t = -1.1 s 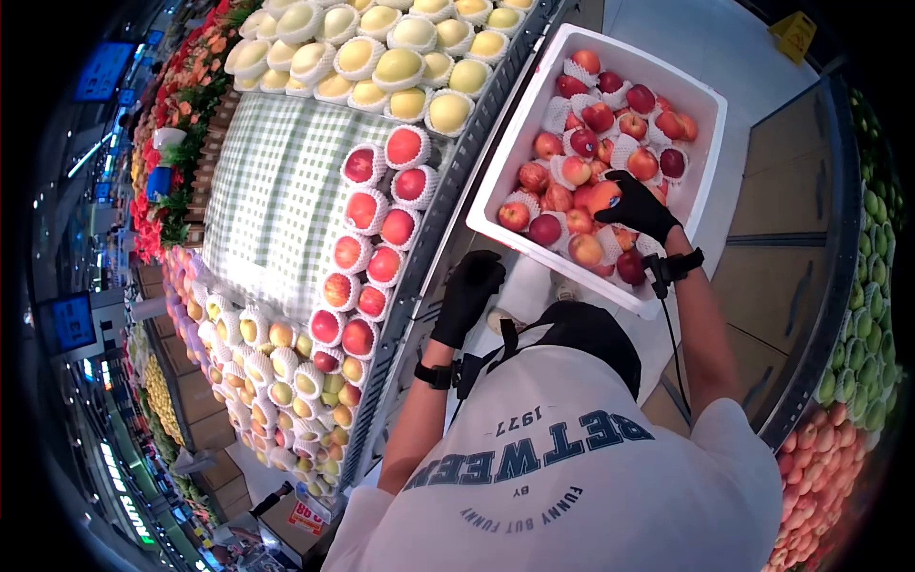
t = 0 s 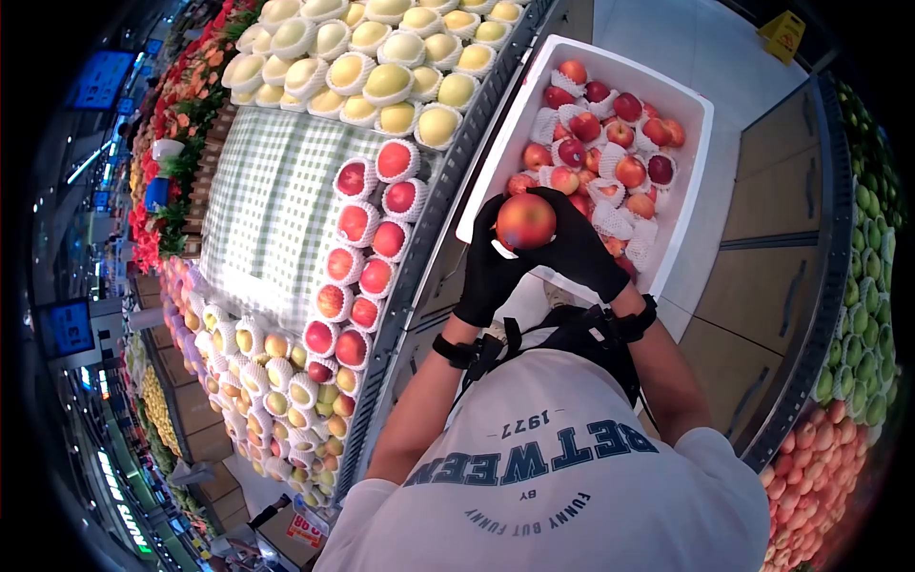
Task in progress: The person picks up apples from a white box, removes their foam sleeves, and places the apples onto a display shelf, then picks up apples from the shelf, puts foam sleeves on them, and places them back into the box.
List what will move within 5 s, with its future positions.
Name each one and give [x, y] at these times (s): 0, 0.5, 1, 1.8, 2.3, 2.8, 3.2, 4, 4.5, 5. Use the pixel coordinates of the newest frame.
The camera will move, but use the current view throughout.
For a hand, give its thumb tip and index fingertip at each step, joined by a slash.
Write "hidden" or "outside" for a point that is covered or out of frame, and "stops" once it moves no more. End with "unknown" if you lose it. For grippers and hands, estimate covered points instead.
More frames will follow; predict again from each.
red apple: [525, 223] [513, 226] [529, 210] [476, 244] [453, 269] [451, 274] [440, 274] [347, 340] [314, 350] [312, 364]
white foam net sleeve: [612, 220] [612, 220] [612, 220] [612, 220] [604, 212] [603, 222] [578, 209] [311, 344] [262, 385] [257, 403]
left hand: [542, 249]/[508, 204] [502, 228]/[504, 211] [534, 239]/[511, 206] [483, 256]/[484, 244] [440, 270]/[466, 264] [454, 278]/[465, 268] [430, 286]/[439, 262] [339, 352]/[353, 326] [305, 365]/[313, 340] [303, 374]/[314, 351]
right hand: [516, 249]/[529, 195] [537, 234]/[530, 207] [530, 238]/[547, 192] [625, 223]/[627, 225] [606, 222]/[606, 214] [612, 218]/[611, 217] [602, 215]/[598, 208] [380, 289]/[371, 271] [318, 334]/[302, 325] [311, 346]/[298, 342]

